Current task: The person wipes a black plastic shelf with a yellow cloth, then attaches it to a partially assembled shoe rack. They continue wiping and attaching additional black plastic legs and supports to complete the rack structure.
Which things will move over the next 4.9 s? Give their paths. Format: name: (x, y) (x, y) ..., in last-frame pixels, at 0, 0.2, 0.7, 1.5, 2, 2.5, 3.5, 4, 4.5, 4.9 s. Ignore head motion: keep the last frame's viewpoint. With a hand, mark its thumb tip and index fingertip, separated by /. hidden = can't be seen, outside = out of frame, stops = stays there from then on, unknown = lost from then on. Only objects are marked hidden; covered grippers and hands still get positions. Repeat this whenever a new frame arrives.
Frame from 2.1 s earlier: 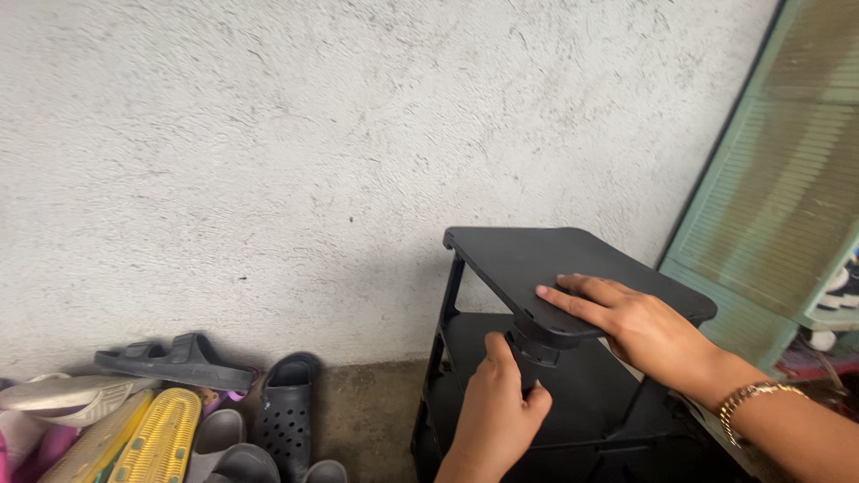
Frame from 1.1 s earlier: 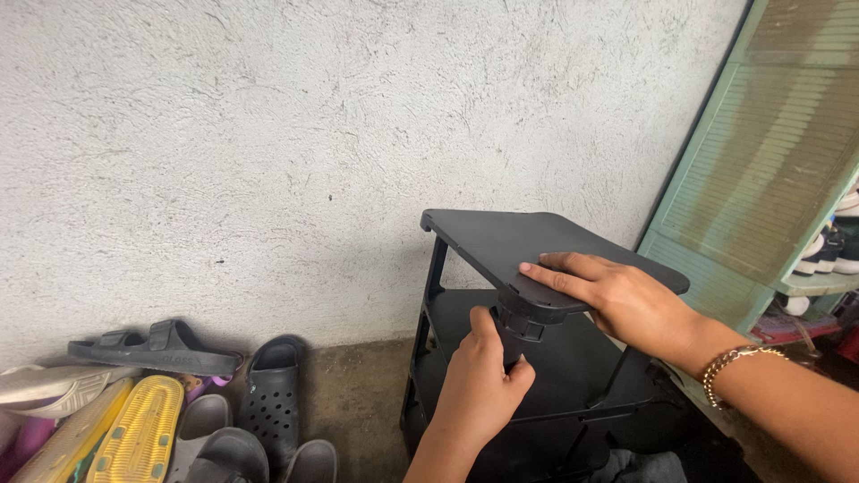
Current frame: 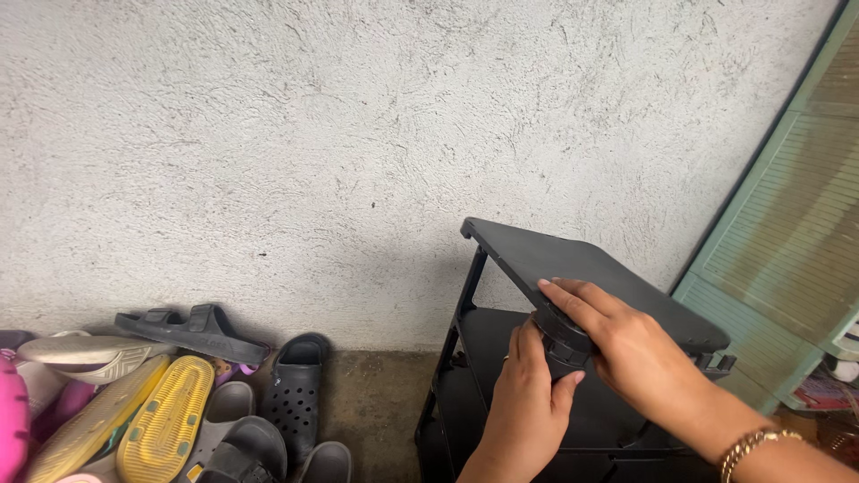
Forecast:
black plastic shoe rack: (570, 369) (573, 369) (577, 367) (575, 368) (565, 367) (570, 366) (584, 376) (573, 385) (590, 397) (595, 404)
left hand: (582, 375)/(542, 317) (581, 375)/(546, 320) (579, 371)/(539, 309) (573, 367)/(552, 330) (574, 354)/(569, 343) (576, 356)/(546, 319) (506, 308)/(510, 320) (606, 375)/(644, 283) (594, 331)/(660, 325) (594, 341)/(673, 341)
right hand: (601, 345)/(538, 271) (607, 346)/(534, 275) (598, 344)/(533, 273) (586, 341)/(524, 274) (600, 352)/(518, 286) (588, 349)/(524, 280) (602, 436)/(632, 415) (601, 438)/(662, 410) (622, 412)/(629, 399) (622, 414)/(624, 397)

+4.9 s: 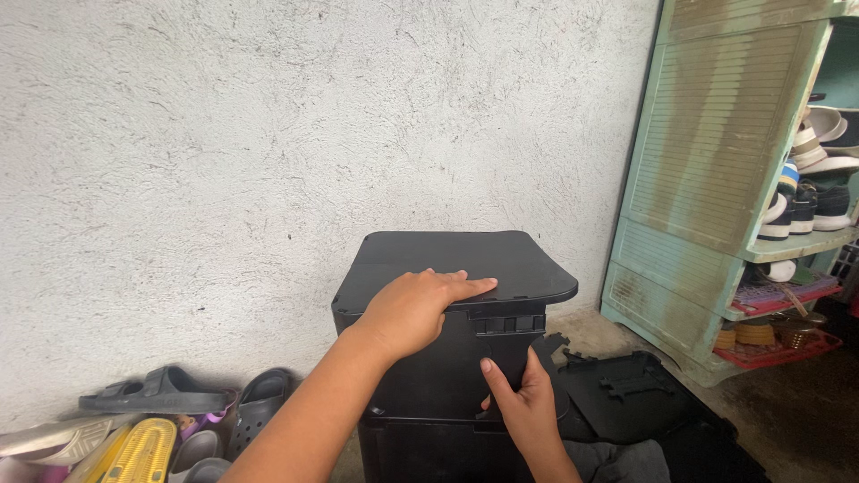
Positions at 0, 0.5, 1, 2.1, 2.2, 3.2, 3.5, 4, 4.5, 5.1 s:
black plastic shoe rack: (450, 360) (453, 362) (455, 353) (468, 356) (473, 351) (450, 324) (454, 331) (462, 342) (372, 333) (391, 334)
left hand: (425, 304)/(492, 285) (431, 306)/(495, 286) (433, 308)/(498, 286) (465, 356)/(493, 291) (478, 356)/(486, 289) (356, 340)/(380, 275) (343, 260)/(367, 249) (455, 359)/(520, 314) (360, 293)/(360, 276) (282, 336)/(341, 253)
right hand: (485, 361)/(490, 346) (480, 364)/(487, 347) (484, 365)/(490, 348) (523, 373)/(585, 310) (502, 373)/(531, 303) (516, 349)/(519, 302) (377, 361)/(375, 326) (534, 353)/(552, 320) (434, 310)/(445, 294) (354, 359)/(380, 300)

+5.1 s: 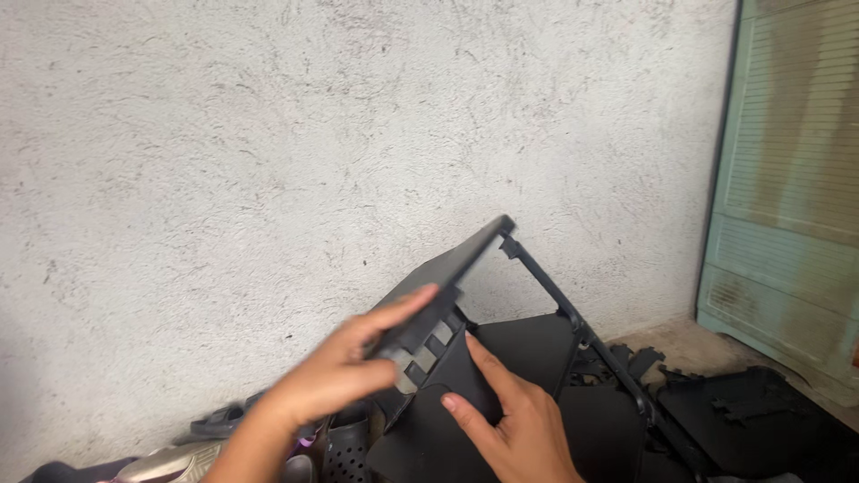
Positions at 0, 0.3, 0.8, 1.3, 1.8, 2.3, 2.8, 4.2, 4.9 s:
black plastic shoe rack: (490, 369) (489, 368) (500, 368) (495, 371) (494, 369) (491, 366) (504, 363) (456, 355) (462, 349)
left hand: (388, 373)/(435, 288) (387, 376)/(432, 295) (407, 375)/(451, 286) (414, 376)/(457, 291) (411, 380)/(459, 290) (417, 384)/(461, 293) (446, 387)/(451, 308) (510, 351)/(522, 266) (562, 368)/(544, 273)
right hand: (454, 394)/(473, 331) (464, 390)/(482, 331) (473, 389)/(492, 329) (479, 385)/(498, 330) (482, 383)/(498, 329) (480, 381)/(500, 328) (462, 388)/(483, 327) (508, 394)/(535, 374) (528, 358)/(540, 326)

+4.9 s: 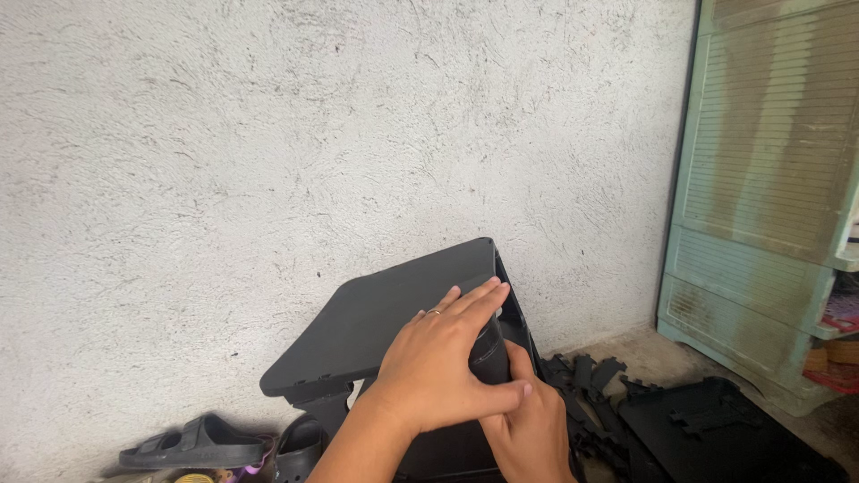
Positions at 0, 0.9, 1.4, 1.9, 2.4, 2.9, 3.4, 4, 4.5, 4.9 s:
black plastic shoe rack: (409, 376) (486, 375) (488, 388) (489, 392) (462, 379) (474, 374) (499, 383) (449, 392) (432, 367) (431, 368)
left hand: (513, 397)/(497, 291) (453, 353)/(441, 317) (455, 358)/(443, 321) (461, 361)/(446, 322) (461, 342)/(453, 362) (355, 320)/(367, 317) (407, 361)/(424, 317) (374, 354)/(354, 339) (383, 295)/(356, 270) (380, 303)/(371, 277)
right hand: (482, 383)/(496, 346) (562, 234)/(585, 181) (513, 257)/(529, 196) (521, 313)/(566, 292) (505, 286)/(514, 250) (482, 430)/(465, 380) (581, 373)/(557, 326) (500, 355)/(508, 306) (444, 317)/(475, 275) (571, 315)/(587, 314)

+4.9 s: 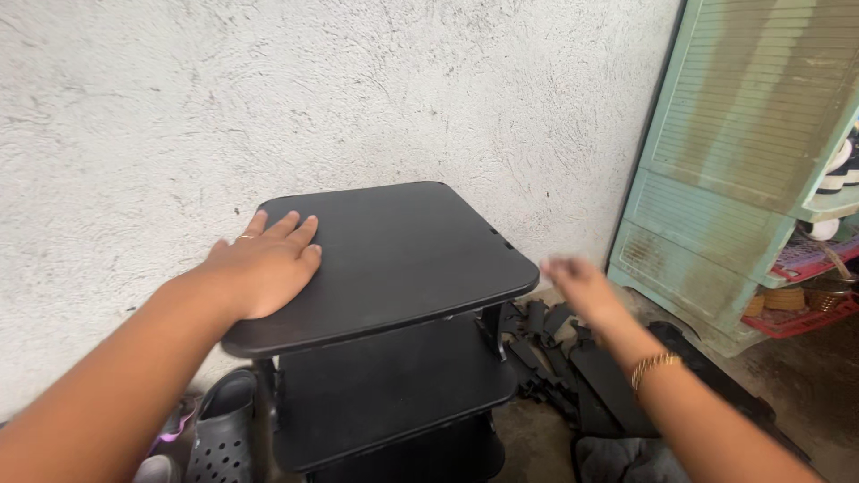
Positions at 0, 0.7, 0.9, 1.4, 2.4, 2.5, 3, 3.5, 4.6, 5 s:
black plastic support leg: hidden (541, 372) (525, 393) (543, 409) (543, 409) (547, 406) (564, 402) (566, 436) (553, 430) (525, 435)
left hand: (316, 251)/(305, 218) (348, 266)/(333, 234) (341, 262)/(325, 229) (346, 260)/(325, 224) (347, 257)/(323, 225) (351, 259)/(326, 225) (346, 253)/(321, 220) (360, 399)/(374, 388) (533, 471)/(529, 448) (525, 474)/(520, 453)
right hand: (543, 266)/(558, 265) (518, 421)/(517, 397) (518, 450)/(520, 442) outside/(562, 476) (546, 462)/(561, 436) (548, 439)/(553, 411) (596, 390)/(600, 388) (617, 418)/(605, 431) (584, 433)/(582, 431) (559, 416)/(557, 412)

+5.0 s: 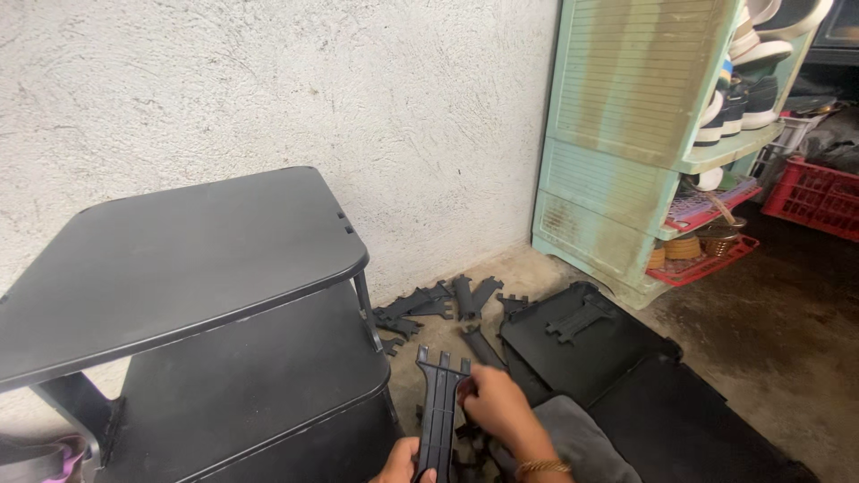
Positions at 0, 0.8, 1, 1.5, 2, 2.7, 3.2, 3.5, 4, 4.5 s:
black plastic support leg: (438, 416) (455, 363) (463, 331) (464, 358) (467, 364) (445, 443) (408, 437) stops
black plastic support leg: (580, 319) (572, 334) (564, 342) hidden hidden (447, 375) stops
black plastic support leg: hidden hidden hidden hidden hidden hidden outside outside (434, 479) (440, 463)
gray and yellow cloth: (580, 443) (580, 443) (580, 443) (579, 460) (562, 422) outside (555, 474) (549, 478) (525, 449) (519, 458)
left hand: (436, 456)/(432, 436) (453, 401)/(443, 374) (462, 367)/(455, 339) (464, 397)/(459, 372) (453, 398)/(451, 384) (437, 478)/(431, 451) outside outside outside outside
right hand: (463, 392)/(463, 388) (541, 354)/(549, 318) (540, 364)/(537, 352) (538, 459)/(523, 442) (580, 373)/(591, 394) (607, 398)/(593, 404) (588, 400)/(572, 406) (576, 398)/(561, 392) (567, 394)/(538, 383) (568, 404)/(543, 398)

